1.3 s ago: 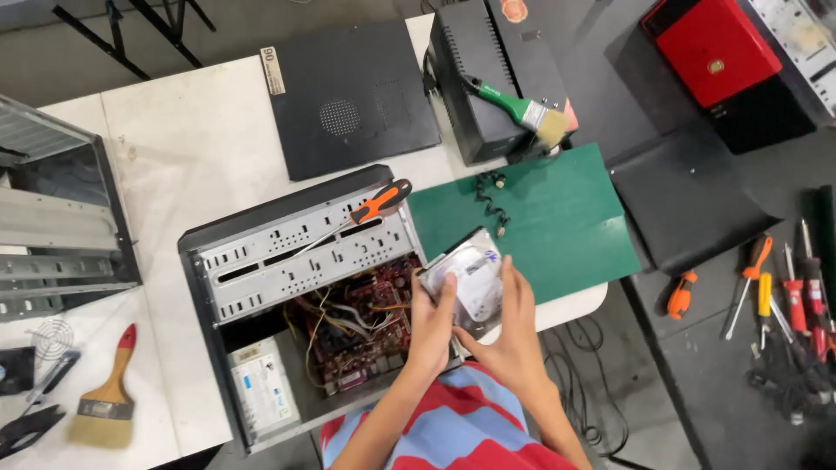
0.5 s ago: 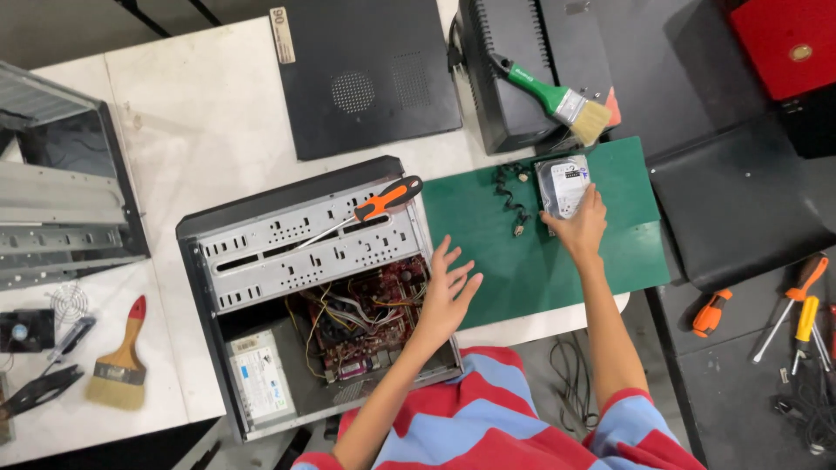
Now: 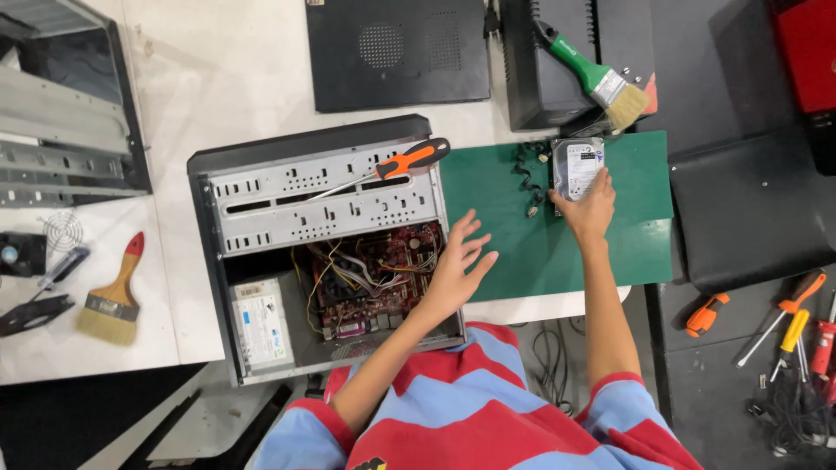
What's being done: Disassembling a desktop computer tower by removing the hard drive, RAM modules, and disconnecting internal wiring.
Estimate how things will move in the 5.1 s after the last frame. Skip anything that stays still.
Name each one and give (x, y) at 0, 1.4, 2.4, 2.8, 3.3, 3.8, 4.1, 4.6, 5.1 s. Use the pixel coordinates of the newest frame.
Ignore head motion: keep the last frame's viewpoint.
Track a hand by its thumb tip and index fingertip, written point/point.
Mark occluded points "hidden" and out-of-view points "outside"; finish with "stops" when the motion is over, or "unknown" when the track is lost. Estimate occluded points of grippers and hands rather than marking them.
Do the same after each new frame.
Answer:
left hand: (492, 253)/(473, 211) (345, 335)/(337, 317) (330, 311)/(305, 290) (340, 288)/(321, 269) (339, 280)/(317, 265) (333, 274)/(311, 260) (338, 277)/(311, 264) (346, 281)/(312, 266) (335, 287)/(308, 266)
right hand: (550, 194)/(608, 170) (401, 249)/(407, 238) (397, 255)/(402, 234) (397, 256)/(402, 235) (399, 252)/(401, 238) (388, 247)/(393, 238) (379, 245)/(385, 245) (377, 246)/(382, 248) (383, 250)/(381, 249)

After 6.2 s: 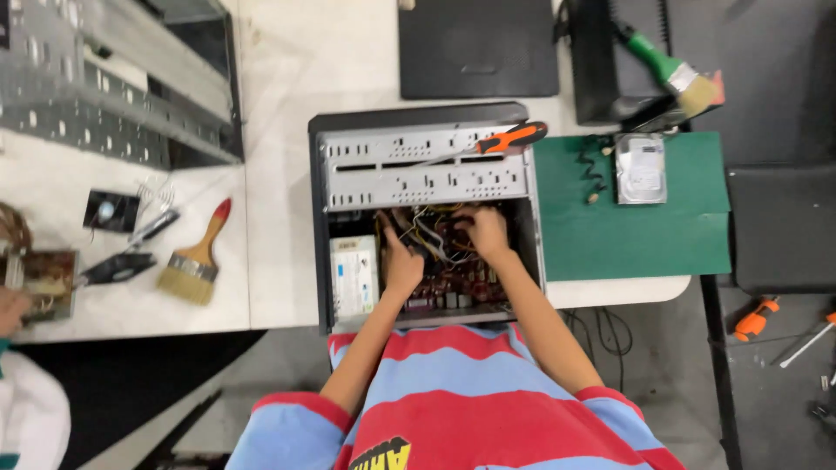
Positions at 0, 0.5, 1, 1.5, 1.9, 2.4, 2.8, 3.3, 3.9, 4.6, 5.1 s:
green RAM stick: hidden hidden hidden (490, 267) (599, 250) (684, 175) (675, 164) stops
green RAM stick with white labels: hidden hidden hidden (470, 269) (520, 265) (581, 280) (597, 270) (606, 265) (664, 207) (692, 161) (693, 163)
left hand: (411, 253)/(379, 215) (408, 254)/(368, 223) (410, 265)/(389, 236) (478, 276)/(479, 267) (533, 271)/(534, 262) (591, 295)/(590, 272) (605, 282)/(596, 260) (612, 279)/(606, 254) (682, 240)/(657, 204) (640, 189)/(633, 180) (590, 213)/(583, 203)
right hand: (455, 224)/(454, 218) (455, 221)/(460, 224) (486, 219)/(483, 217) (494, 304)/(504, 288) (594, 283)/(598, 278) (692, 193)/(696, 188) (677, 184)/(685, 178) (702, 180)/(710, 170) (667, 213)/(667, 195) (691, 178)/(697, 168) (684, 169)/(703, 160)

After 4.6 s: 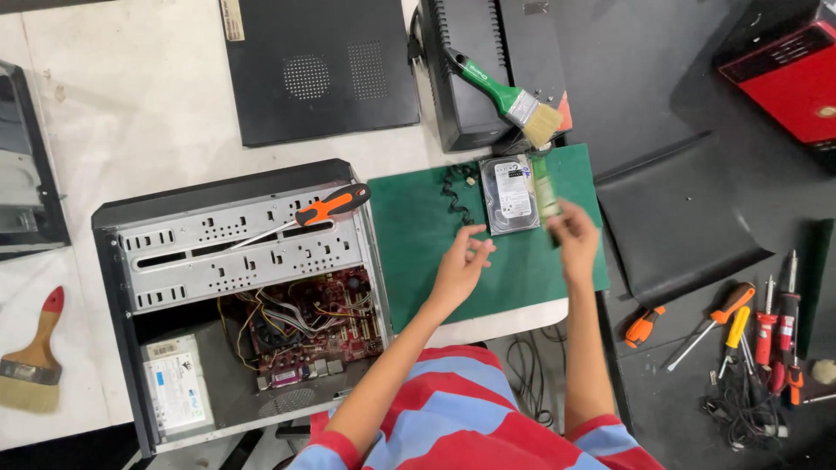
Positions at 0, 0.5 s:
green RAM stick with white labels: (547, 200) (568, 186)
left hand: (488, 244)/(485, 230) (429, 284)/(428, 267)
right hand: (549, 219)/(553, 208) (561, 192)/(577, 182)

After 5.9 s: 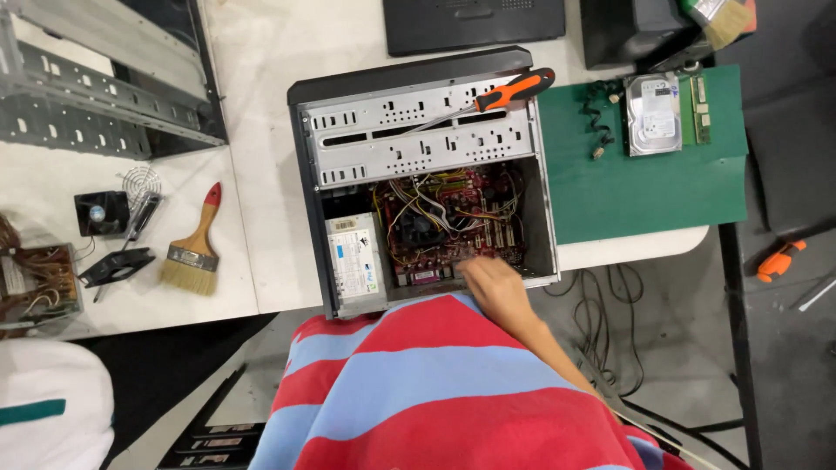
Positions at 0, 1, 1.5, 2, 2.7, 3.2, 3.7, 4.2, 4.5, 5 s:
left hand: (104, 91)/(124, 97) (500, 215)/(486, 198) (512, 222)/(509, 203) (494, 201)/(489, 187) (486, 205)/(495, 200) (495, 189)/(488, 193) (489, 175)/(484, 172) (496, 189)/(492, 186) (487, 197)/(484, 193) (487, 199)/(486, 187)

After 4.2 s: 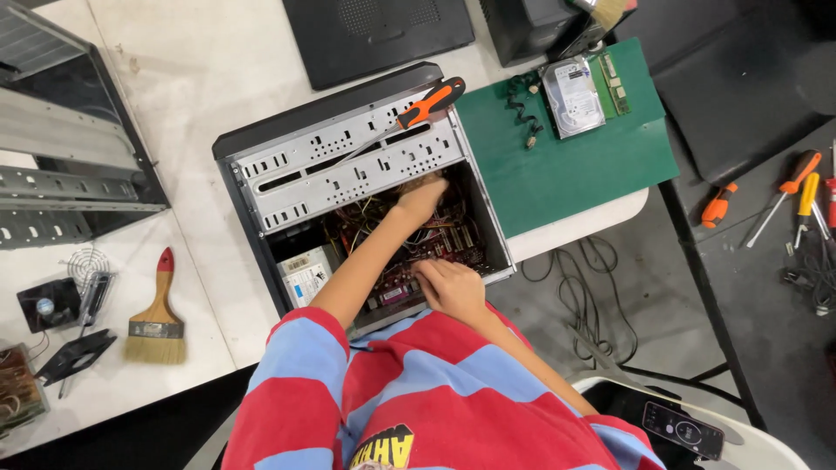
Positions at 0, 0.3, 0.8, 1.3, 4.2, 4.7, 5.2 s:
left hand: (445, 197)/(441, 196) (439, 207)/(436, 204) (440, 209)/(436, 198) (438, 225)/(431, 214) outside/(566, 457) (425, 346)/(423, 364) (392, 358)/(396, 365)
right hand: (419, 275)/(417, 271) (419, 275)/(415, 272) (419, 275)/(415, 272) (448, 261)/(442, 257) (554, 103)/(562, 92) (570, 114)/(572, 110) (525, 166)/(524, 165)

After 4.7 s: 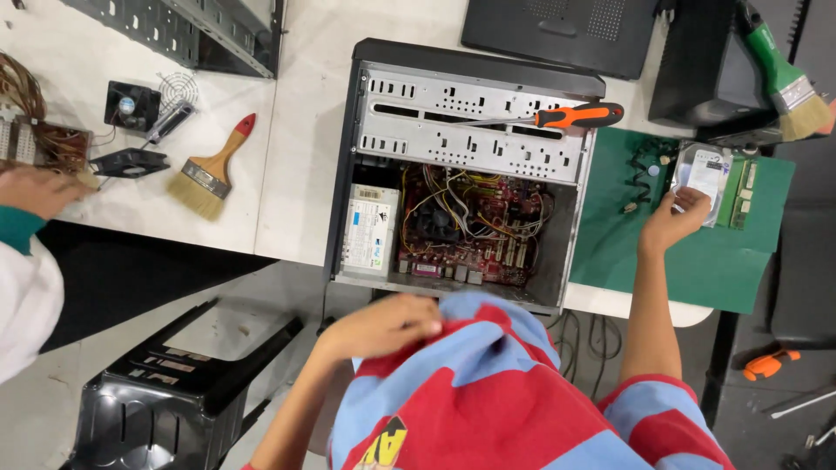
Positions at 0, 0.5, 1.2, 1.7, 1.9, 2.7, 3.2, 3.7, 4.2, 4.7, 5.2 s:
left hand: (443, 326)/(429, 341) (386, 318)/(385, 326) (392, 324)/(390, 324) (386, 287)/(388, 286) (319, 264)/(322, 259) (474, 206)/(462, 192) (471, 192)/(468, 176) (467, 192)/(466, 176) (466, 194)/(469, 180) (466, 197)/(470, 183) (467, 200)/(473, 188)
right hand: (678, 194)/(683, 191) (612, 217)/(612, 216) (483, 278)/(481, 276) (416, 298)/(411, 291) (416, 297)/(412, 292) (513, 190)/(515, 195) (497, 182)/(501, 183) (493, 184)/(497, 191) (491, 194)/(495, 194) (494, 192)/(495, 188) (493, 191)/(495, 197)

